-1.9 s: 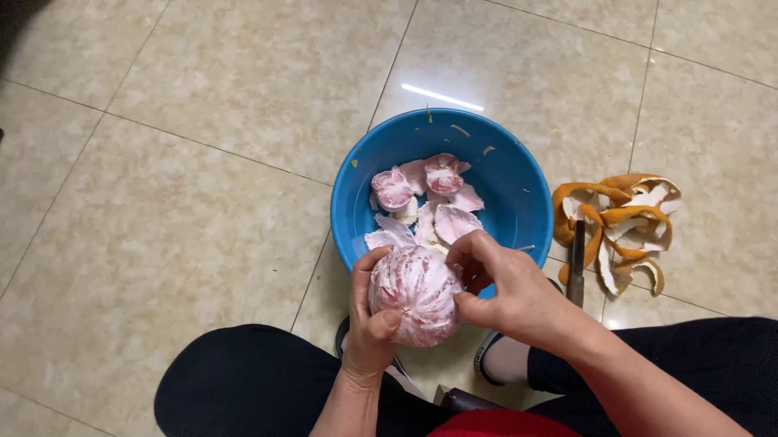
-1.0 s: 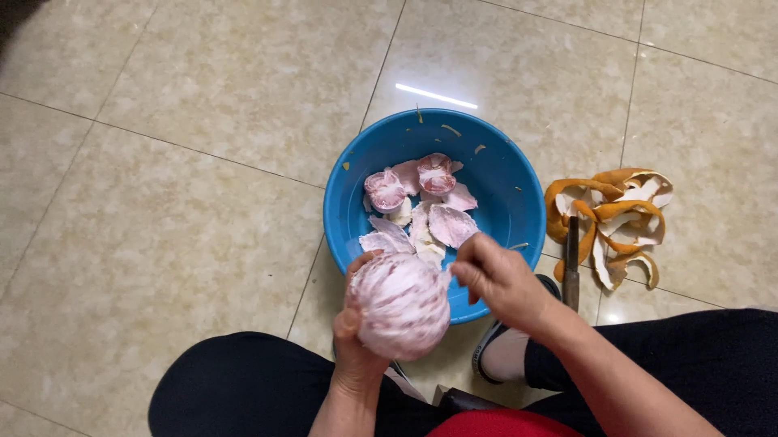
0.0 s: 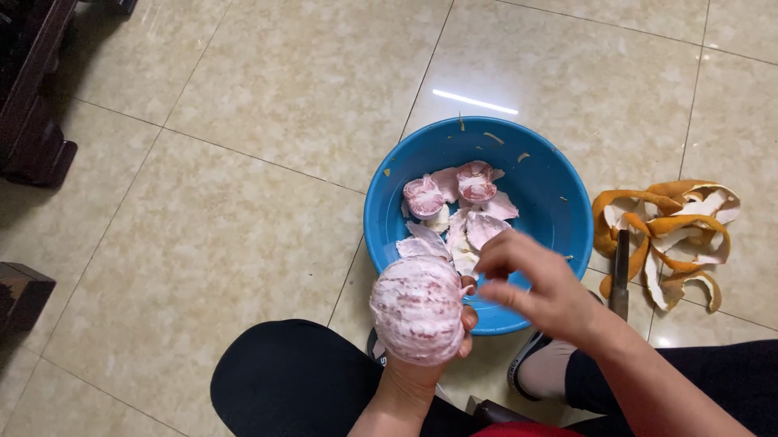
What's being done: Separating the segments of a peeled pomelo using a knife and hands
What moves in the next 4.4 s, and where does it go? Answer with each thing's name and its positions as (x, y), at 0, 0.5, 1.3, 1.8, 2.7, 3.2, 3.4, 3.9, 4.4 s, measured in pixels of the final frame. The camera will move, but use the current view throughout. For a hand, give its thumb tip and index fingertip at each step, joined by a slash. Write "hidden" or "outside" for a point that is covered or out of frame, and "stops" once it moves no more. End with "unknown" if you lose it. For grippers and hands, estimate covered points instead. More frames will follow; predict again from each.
peeled pink pomelo: (417, 310) (435, 327) (448, 316) (464, 298) (475, 291) (494, 297) (488, 288) (485, 285) (467, 248)
knife with wooden handle: (620, 276) (620, 276) (620, 276) (620, 276) (620, 276) (620, 276) (620, 276) (620, 276) (608, 299)
left hand: (426, 329)/(448, 265) (407, 336)/(445, 274) (420, 315)/(431, 261) (478, 354)/(440, 248) (433, 269)/(448, 252) (470, 276)/(473, 263) (473, 282)/(461, 255) (458, 282)/(460, 251) (445, 232)/(443, 227)
right hand: (479, 294)/(476, 278) (483, 326)/(483, 315) (504, 335)/(493, 238) (491, 273)/(470, 268) (490, 277)/(484, 247) (502, 265)/(486, 257) (526, 262)/(503, 245) (604, 240)/(596, 227) (598, 306)/(629, 311)

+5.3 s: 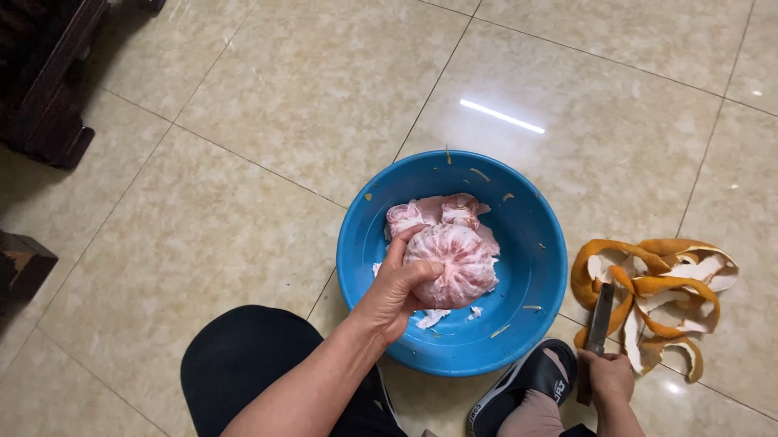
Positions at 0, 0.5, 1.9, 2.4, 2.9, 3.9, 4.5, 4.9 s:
peeled pink pomelo: (450, 265) (456, 269) (407, 254) (393, 243) (388, 245) (376, 249) (373, 249) (384, 250)
knife with wooden handle: (596, 337) (617, 334) outside outside outside (390, 388) (375, 396) (328, 428)
left hand: (434, 269)/(424, 225) (433, 283)/(433, 222) (392, 266)/(380, 220) (367, 245)/(374, 229) (367, 247)/(365, 223) (309, 241)/(356, 222) (349, 261)/(349, 220) (370, 263)/(359, 217)
right hand: (585, 352)/(597, 365) (602, 331)/(601, 335) (530, 352)/(522, 311) (495, 369)/(474, 350) (500, 368)/(483, 347) (532, 351)/(516, 333) (528, 349)/(514, 332) (509, 375)/(495, 348)

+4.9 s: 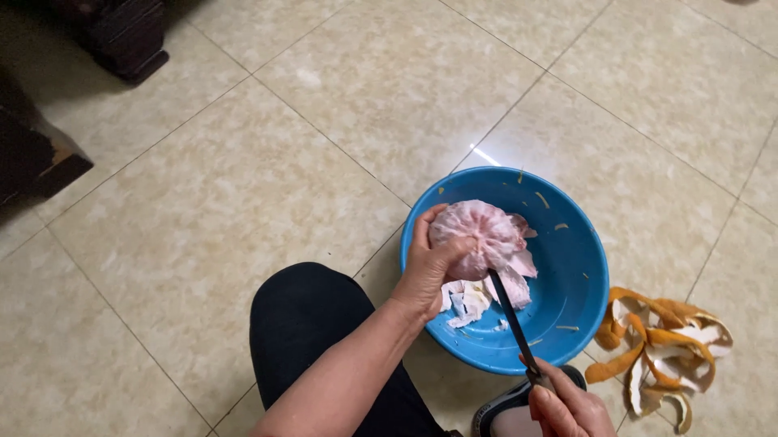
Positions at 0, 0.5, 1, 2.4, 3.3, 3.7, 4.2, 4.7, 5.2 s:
peeled pink pomelo: (474, 239) (468, 240) (472, 242) (491, 256) (498, 258) (480, 244) (491, 253) (501, 266) (506, 268)
knife with wooden handle: (519, 340) (513, 336) (511, 340) (513, 336) (519, 335) (540, 351) (522, 341) stops
left hand: (467, 246)/(449, 207) (459, 245)/(443, 212) (466, 255)/(447, 212) (474, 265)/(467, 221) (487, 274)/(479, 222) (484, 273)/(466, 218) (491, 283)/(479, 226) (494, 297)/(490, 235) (498, 301)/(496, 238)
right hand: (539, 388)/(524, 362) (536, 383)/(523, 362) (529, 387)/(519, 363) (529, 381)/(518, 360) (533, 372)/(521, 358) (566, 405)/(538, 379) (551, 396)/(529, 370) (545, 404)/(529, 373) (540, 401)/(527, 369)

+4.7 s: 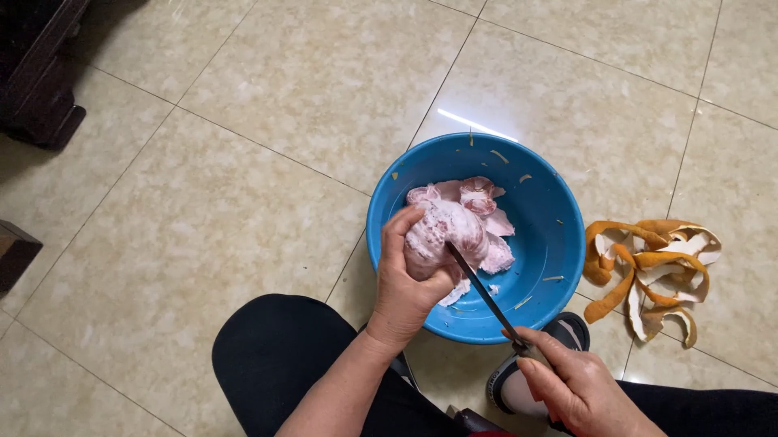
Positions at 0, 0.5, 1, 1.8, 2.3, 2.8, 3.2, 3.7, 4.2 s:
left hand: (448, 274)/(425, 213) (451, 277)/(428, 215) (442, 276)/(436, 224) (453, 281)/(439, 220) (424, 256)/(407, 205) (447, 265)/(419, 211) (440, 270)/(418, 213) (449, 273)/(427, 215) (454, 275)/(432, 219)
right hand: (528, 362)/(510, 334) (521, 361)/(506, 330) (518, 358)/(502, 332) (516, 349)/(498, 326) (529, 364)/(509, 345) (508, 345)/(498, 335) (504, 339)/(496, 329) (504, 336)/(497, 327) (505, 333)/(499, 319)

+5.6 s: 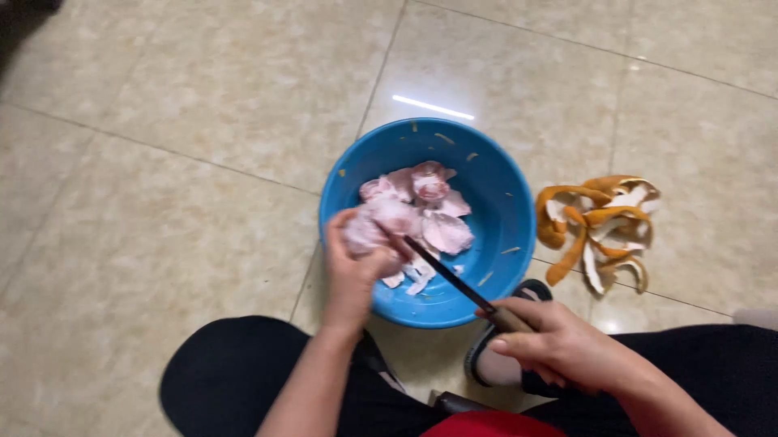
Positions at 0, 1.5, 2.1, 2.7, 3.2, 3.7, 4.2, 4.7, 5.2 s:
peeled pink pomelo: (383, 233) (396, 247) (414, 257) (425, 288) (282, 223) (303, 223) (375, 226) (423, 257) (435, 274)
knife with wooden handle: (474, 296) (488, 230) (522, 225) stops
pink pomelo half: hidden hidden hidden (504, 280) (458, 257) (433, 248) hidden hidden hidden
left hand: (381, 261)/(357, 213) (402, 252)/(378, 218) (423, 273)/(405, 227) (395, 290)/(417, 232) (243, 230)/(265, 195) (273, 212)/(283, 204) (343, 202)/(355, 198) (403, 219)/(390, 211) (409, 238)/(392, 229)
right hand: (499, 343)/(478, 321) (483, 233)/(477, 195) (426, 269)/(406, 223) (504, 278)/(474, 227) (449, 264)/(448, 226) (434, 250)/(430, 217) (386, 253)/(383, 207) (442, 258)/(434, 228) (462, 307)/(455, 247)

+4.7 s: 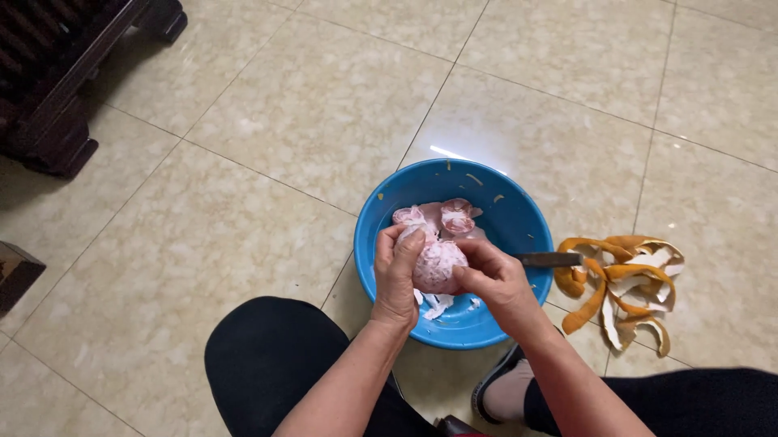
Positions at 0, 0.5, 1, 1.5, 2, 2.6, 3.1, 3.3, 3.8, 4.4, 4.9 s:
peeled pink pomelo: (435, 265) (444, 276) (424, 268) (415, 268) (420, 274) (427, 276) (437, 279) (452, 283) (451, 279) (340, 231) (381, 245)
pink pomelo wedge: hidden hidden hidden hidden hidden hidden hidden hidden (478, 274) (430, 262) (427, 261)
left hand: (423, 228)/(411, 224) (429, 237)/(414, 233) (391, 227)/(417, 237) (392, 237)/(405, 246) (391, 243)/(397, 248) (393, 245)/(401, 250) (410, 243)/(418, 253) (470, 268)/(449, 253) (469, 276)/(445, 253) (309, 230)/(311, 216) (354, 227)/(362, 232)
right hand: (452, 266)/(447, 242) (464, 309)/(464, 257) (448, 307)/(442, 235) (421, 246)/(418, 229) (443, 242)/(431, 236) (449, 231)/(433, 231) (448, 244)/(443, 237) (454, 255)/(456, 242) (470, 242)/(468, 248) (409, 240)/(413, 242) (432, 217)/(430, 204)

